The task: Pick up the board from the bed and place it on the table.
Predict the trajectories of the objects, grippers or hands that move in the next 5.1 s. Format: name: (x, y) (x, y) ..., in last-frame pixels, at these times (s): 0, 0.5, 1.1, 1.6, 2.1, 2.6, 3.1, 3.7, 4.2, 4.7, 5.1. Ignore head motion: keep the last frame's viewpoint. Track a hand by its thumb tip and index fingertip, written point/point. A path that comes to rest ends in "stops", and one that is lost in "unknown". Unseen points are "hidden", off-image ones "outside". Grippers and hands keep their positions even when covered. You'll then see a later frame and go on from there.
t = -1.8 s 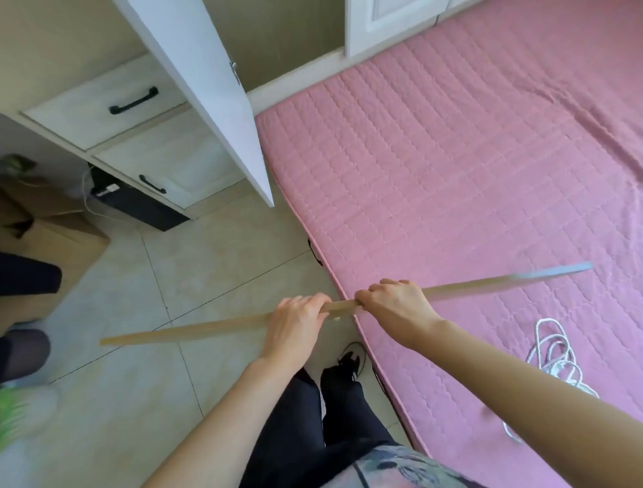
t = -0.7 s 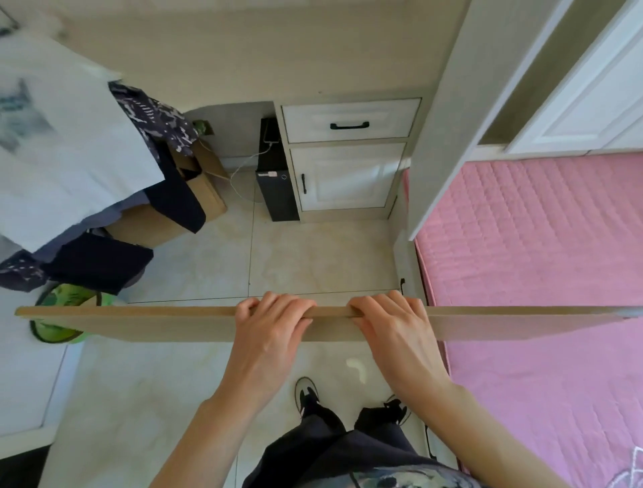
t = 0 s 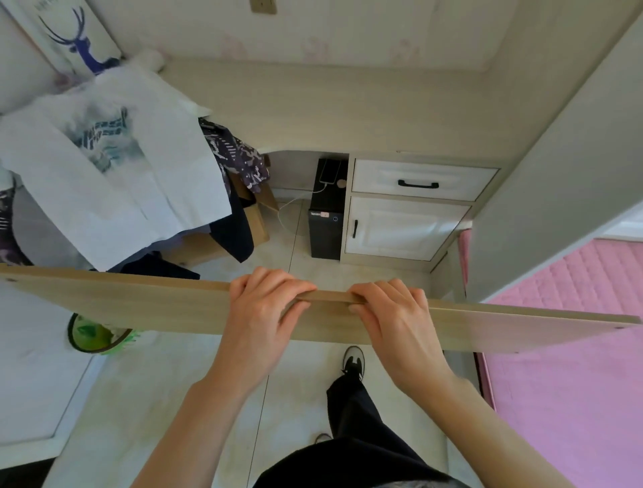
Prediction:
long wooden board: (327, 312) (333, 182) (329, 95) (338, 52) (351, 56) (349, 62) (348, 61) (349, 101) (346, 117) stops
left hand: (309, 300)/(315, 290) (328, 160)/(332, 159) (327, 72)/(330, 70) (330, 27)/(334, 27) (340, 38)/(344, 31) (337, 46)/(341, 40) (332, 42)/(334, 35) (326, 100)/(323, 85) (321, 113)/(315, 103) stops
right hand: (359, 301)/(353, 295) (365, 168)/(358, 167) (356, 79)/(350, 79) (357, 33)/(352, 36) (364, 36)/(360, 35) (361, 43)/(357, 42) (355, 32)/(352, 34) (346, 75)/(349, 67) (342, 93)/(344, 88) (341, 96)/(345, 92) (348, 107)/(349, 105)

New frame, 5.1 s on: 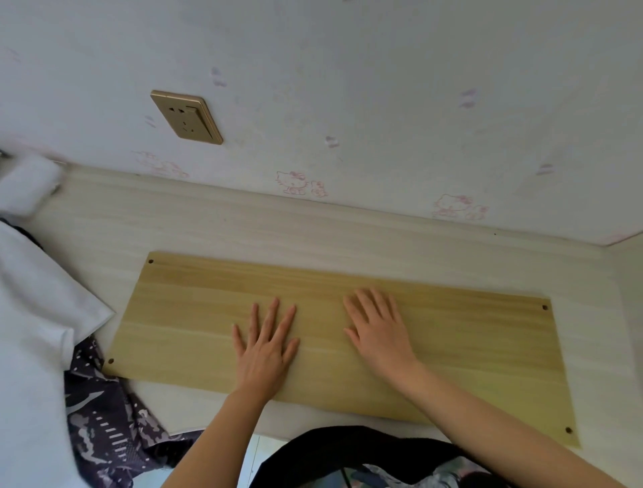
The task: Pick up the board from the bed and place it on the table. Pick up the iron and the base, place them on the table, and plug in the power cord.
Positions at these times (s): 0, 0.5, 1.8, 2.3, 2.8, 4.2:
long wooden board: (340, 340) (331, 335) (300, 327) (300, 327) (300, 327) hidden
left hand: (295, 337)/(289, 305) (271, 360)/(254, 323) (252, 346)/(239, 310) (269, 392)/(272, 352) outside/(334, 474) outside
right hand: (346, 332)/(351, 307) (380, 378)/(397, 339) (356, 372)/(379, 334) (350, 425)/(373, 389) outside unknown

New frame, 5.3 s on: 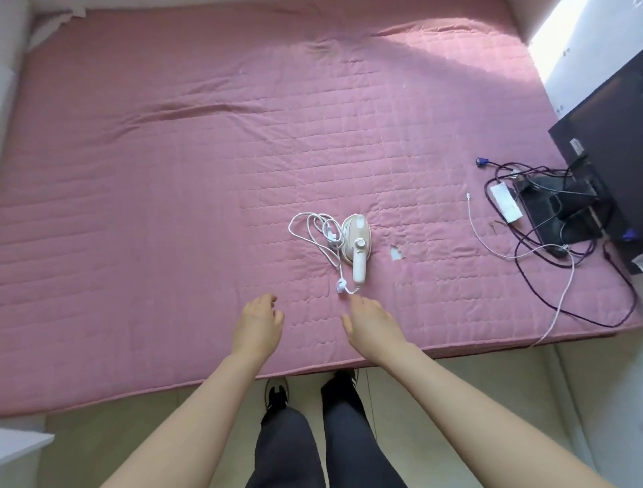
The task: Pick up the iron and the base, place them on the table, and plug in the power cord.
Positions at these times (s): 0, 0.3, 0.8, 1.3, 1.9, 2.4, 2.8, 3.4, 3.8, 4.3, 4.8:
white power cord with plug: (323, 236) (323, 236) (323, 236) (317, 236) (310, 252) (301, 268) (301, 269) (313, 267) (329, 264) (331, 257) (336, 262)
left hand: (273, 309)/(272, 298) (289, 283)/(288, 278) (309, 256)/(308, 259) (317, 230)/(309, 237) (309, 229)/(308, 233) (294, 242)/(292, 250) (297, 248)/(293, 254) (322, 246)/(314, 246) (342, 253)/(336, 249) (337, 239)/(324, 231) (343, 239)/(339, 238)
right hand: (345, 311)/(353, 302) (338, 275)/(343, 279) (333, 257)/(340, 264) (326, 260)/(321, 260) (321, 274)/(317, 276) (312, 251)/(310, 259) (313, 252)/(318, 257) (311, 261)/(321, 276) (329, 260)/(332, 271) (349, 254)/(351, 261) (355, 254)/(365, 261)

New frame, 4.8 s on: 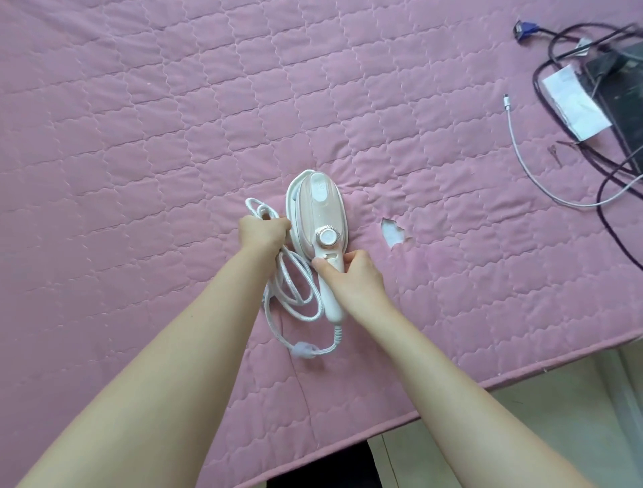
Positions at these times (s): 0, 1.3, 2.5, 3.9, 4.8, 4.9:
small white handheld iron: (325, 233) (283, 358) hidden hidden hidden hidden
white oval iron base: (296, 213) (13, 420) hidden hidden hidden hidden
white power cord with plug: (286, 272) outside hidden hidden hidden hidden
left hand: (290, 225)/(284, 224) (17, 430)/outside unknown
right hand: (316, 258)/(340, 263) outside unknown

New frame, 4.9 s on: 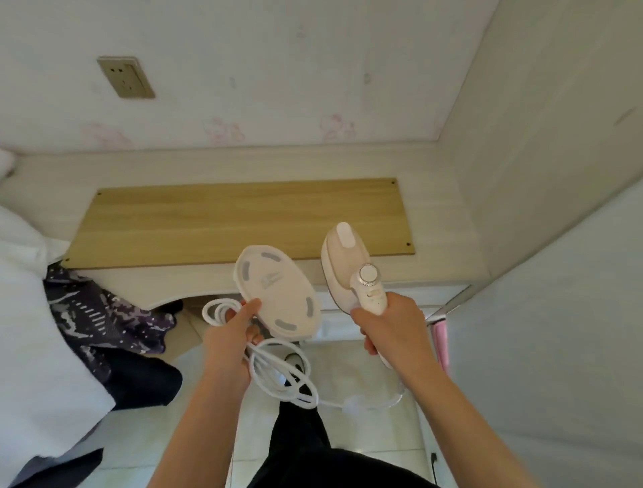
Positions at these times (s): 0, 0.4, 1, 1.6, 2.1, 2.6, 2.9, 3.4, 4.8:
small white handheld iron: (359, 276) (343, 204) (372, 190) (404, 194) (394, 194) (371, 198) stops
white oval iron base: (278, 292) (281, 206) (327, 199) (362, 207) (360, 206) (350, 208) stops
white power cord with plug: (273, 362) (263, 261) (304, 238) (338, 242) (334, 240) (313, 230) (309, 232) (302, 221) (301, 194)
left hand: (260, 303)/(250, 316) (266, 217)/(256, 217) (316, 202)/(308, 206) (349, 205)/(338, 211) (341, 204)/(335, 208) (311, 198)/(310, 199) (306, 198)/(304, 198) (296, 190)/(295, 190) (281, 159)/(292, 163)
right hand: (358, 315)/(366, 320) (337, 231)/(339, 234) (364, 211)/(368, 213) (398, 212)/(402, 216) (390, 212)/(394, 215) (369, 217)/(373, 219) (367, 218)/(371, 222) (369, 217)/(372, 221) (356, 172)/(355, 167)

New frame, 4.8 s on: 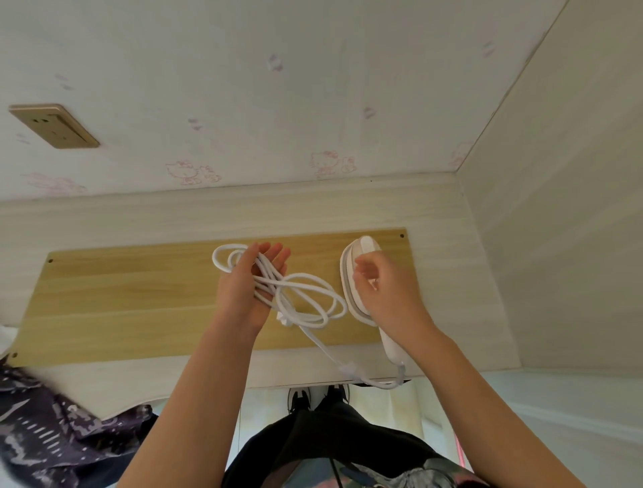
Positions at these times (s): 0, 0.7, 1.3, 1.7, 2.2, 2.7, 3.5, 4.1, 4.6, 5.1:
white power cord with plug: (286, 292) (273, 278) (186, 260) (155, 255) (119, 265) (137, 237) (136, 237) (154, 239) (163, 258) (161, 266)
left hand: (258, 247)/(274, 247) (232, 249)/(235, 240) (119, 232)/(143, 226) (94, 214)/(110, 207) (68, 222)/(82, 212) (69, 247)/(68, 234) (92, 207)/(98, 230) (65, 219)/(98, 249) (79, 207)/(102, 212) (89, 199)/(110, 198)
right hand: (357, 271)/(355, 258) (305, 331)/(300, 341) (330, 300)/(323, 314) (307, 301)/(306, 313) (179, 268)/(167, 282) (242, 227)/(227, 233) (176, 267)/(171, 276) (228, 214)/(221, 219) (207, 246)/(206, 248) (204, 268)/(193, 276)

